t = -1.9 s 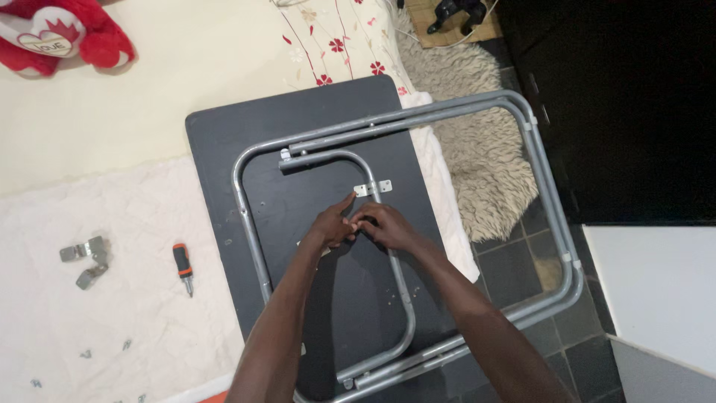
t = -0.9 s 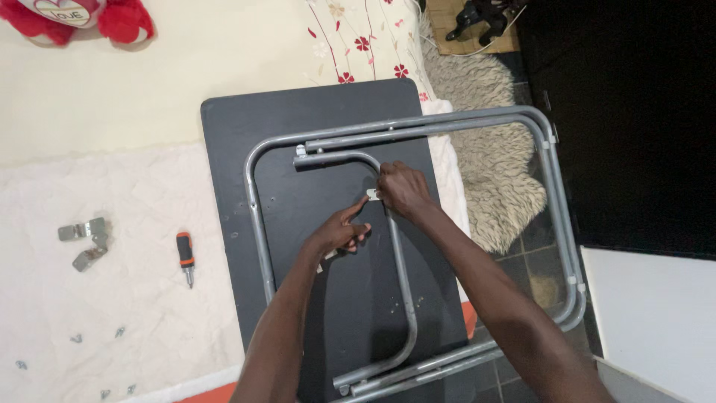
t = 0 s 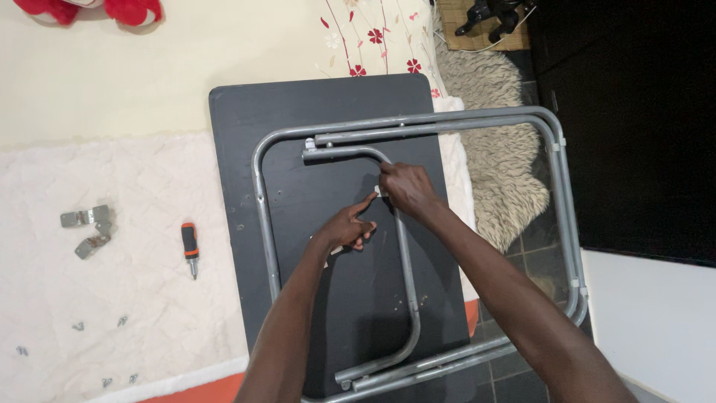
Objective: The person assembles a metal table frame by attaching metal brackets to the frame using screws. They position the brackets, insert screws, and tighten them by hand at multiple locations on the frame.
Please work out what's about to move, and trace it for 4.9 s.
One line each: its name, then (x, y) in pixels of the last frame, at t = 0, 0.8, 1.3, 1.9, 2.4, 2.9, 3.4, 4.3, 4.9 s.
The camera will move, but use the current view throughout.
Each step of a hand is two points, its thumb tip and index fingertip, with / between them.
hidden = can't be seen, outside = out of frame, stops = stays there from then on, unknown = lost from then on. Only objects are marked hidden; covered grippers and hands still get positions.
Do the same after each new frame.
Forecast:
left hand: (376, 226)/(373, 194) (375, 224)/(374, 194) (375, 225)/(372, 196) (375, 224)/(371, 194) (374, 224)/(367, 191) (374, 234)/(370, 192) (376, 234)/(374, 191) (299, 275)/(264, 250) (293, 281)/(270, 255)
right hand: (393, 183)/(389, 183) (396, 184)/(395, 180) (384, 187)/(386, 183) (385, 187)/(387, 184) (402, 175)/(398, 168) (410, 196)/(412, 182) (411, 191)/(412, 183) (533, 313)/(527, 316) (522, 317)/(524, 320)

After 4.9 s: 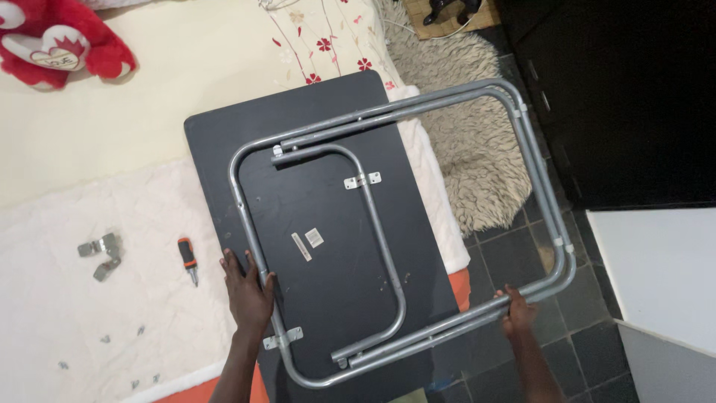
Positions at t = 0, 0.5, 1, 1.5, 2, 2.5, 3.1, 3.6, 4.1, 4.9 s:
left hand: (271, 274)/(248, 252) (271, 275)/(249, 252) (262, 316)/(251, 289) (299, 362)/(282, 362) (296, 360)/(283, 361) (297, 358)/(281, 354) (296, 358)/(281, 353) (294, 358)/(278, 352) (295, 356)/(280, 350) (294, 362)/(276, 349)
right hand: (506, 283)/(509, 286) (486, 288)/(483, 291) (428, 291)/(435, 280) (396, 317)/(414, 306) (393, 350)/(407, 321) (396, 366)/(407, 321) (395, 367)/(407, 321) (395, 367)/(407, 321) (406, 366)/(403, 309) (407, 367)/(399, 313)

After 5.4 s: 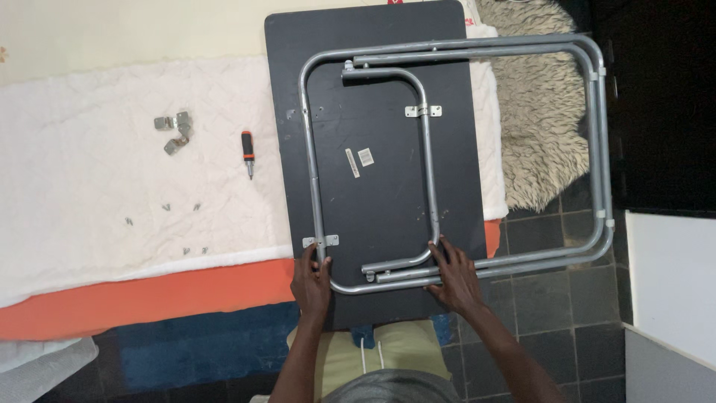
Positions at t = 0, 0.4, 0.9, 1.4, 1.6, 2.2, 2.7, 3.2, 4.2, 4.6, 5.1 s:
left hand: (329, 258)/(315, 246) (329, 260)/(315, 246) (331, 260)/(316, 245) (332, 259)/(310, 244) (332, 260)/(305, 246) (323, 255)/(298, 245) (365, 234)/(361, 227) (416, 173)/(405, 141) (422, 149)/(411, 110) (412, 147)/(409, 120) (405, 139)/(407, 123)
right hand: (427, 292)/(432, 243) (426, 292)/(431, 243) (428, 291)/(432, 243) (428, 290)/(433, 242) (426, 292)/(435, 239) (445, 253)/(458, 229) (459, 207)/(462, 192) (452, 112)/(454, 101) (452, 128)/(450, 97) (455, 128)/(450, 101) (451, 126)/(461, 93)

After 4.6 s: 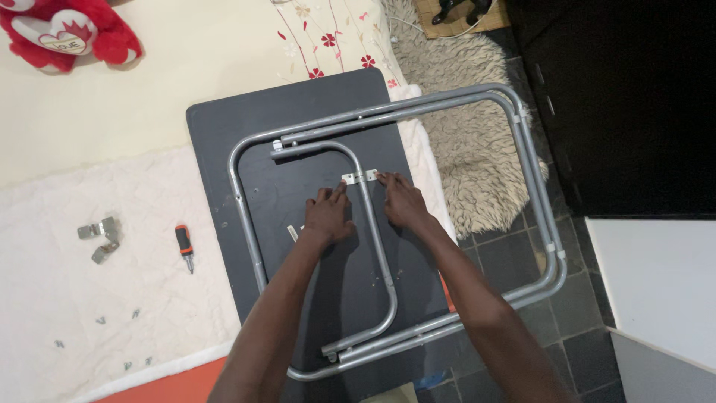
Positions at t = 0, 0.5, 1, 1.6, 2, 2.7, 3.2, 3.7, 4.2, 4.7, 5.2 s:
silver metal bracket: (105, 251) (105, 251) (105, 251) (105, 251) (105, 251) (163, 247) (230, 204) (232, 202) (223, 205) (229, 201) (239, 204)
left hand: (351, 228)/(345, 199) (343, 222)/(342, 204) (229, 325)/(221, 314) (171, 386)/(166, 380) (106, 299)/(92, 291) (139, 255)/(143, 247) (205, 206)/(209, 202) (199, 206)/(199, 194) (192, 226)/(199, 213) (202, 232)/(207, 208) (170, 261)/(160, 234)
right hand: (392, 201)/(382, 174) (387, 201)/(390, 168) (346, 261)/(343, 245) (263, 330)/(262, 319) (227, 352)/(229, 348) (219, 282)/(223, 261) (248, 208)/(254, 193) (255, 208)/(259, 201) (228, 213)/(229, 199) (228, 217)/(227, 204) (236, 216)/(239, 197)

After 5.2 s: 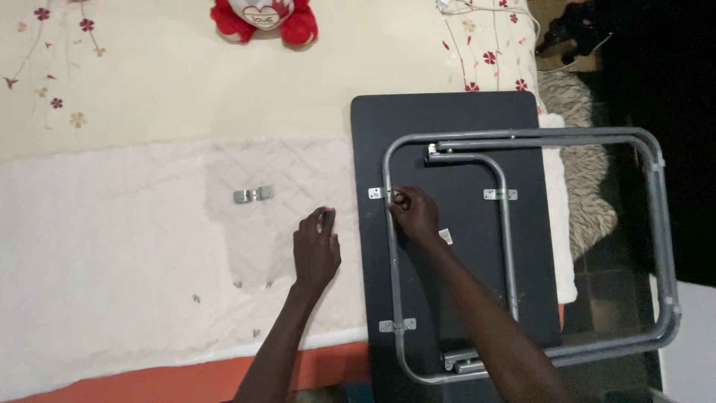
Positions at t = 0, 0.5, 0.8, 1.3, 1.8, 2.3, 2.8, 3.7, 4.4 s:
left hand: (333, 238)/(331, 209) (228, 311)/(221, 299) (253, 307)/(249, 299) (268, 295)/(265, 281) (272, 290)/(272, 282) (268, 289)/(271, 282) (384, 238)/(381, 236) (387, 231)/(383, 227) (387, 231)/(382, 228)
right hand: (390, 206)/(394, 187) (329, 244)/(326, 233) (278, 292)/(269, 286) (278, 293)/(274, 283) (330, 247)/(331, 244) (391, 202)/(390, 199) (382, 197)/(380, 193) (378, 195)/(382, 188) (376, 194)/(378, 190)

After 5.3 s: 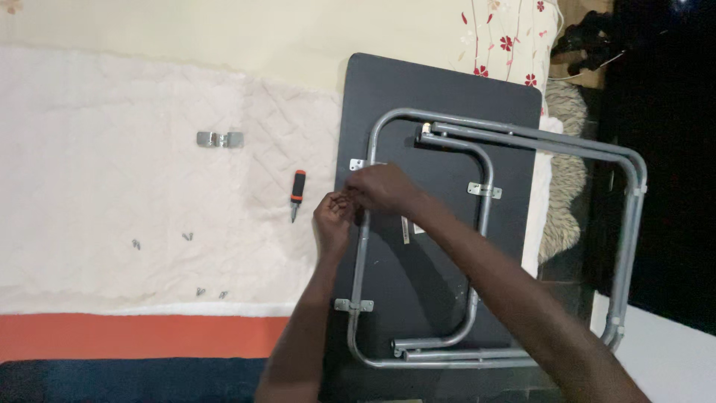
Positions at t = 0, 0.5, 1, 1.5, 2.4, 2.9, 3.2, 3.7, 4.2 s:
small metal screw: hidden (365, 205) (394, 179) (391, 175) (383, 171) (384, 169) (382, 166) (387, 165) (390, 170)
left hand: (354, 199)/(350, 193) (360, 207)/(349, 192) (376, 210)/(365, 179) (376, 208)/(371, 176) (375, 210)/(370, 176) (381, 201)/(370, 170) (374, 207)/(351, 161) (376, 203)/(350, 161) (376, 207)/(354, 167)
right hand: (354, 194)/(356, 191) (367, 209)/(364, 203) (397, 181)/(398, 179) (395, 181)/(396, 173) (388, 171)/(389, 171) (396, 169)/(390, 168) (393, 168)/(387, 164) (393, 169)/(393, 166) (395, 175)/(397, 169)

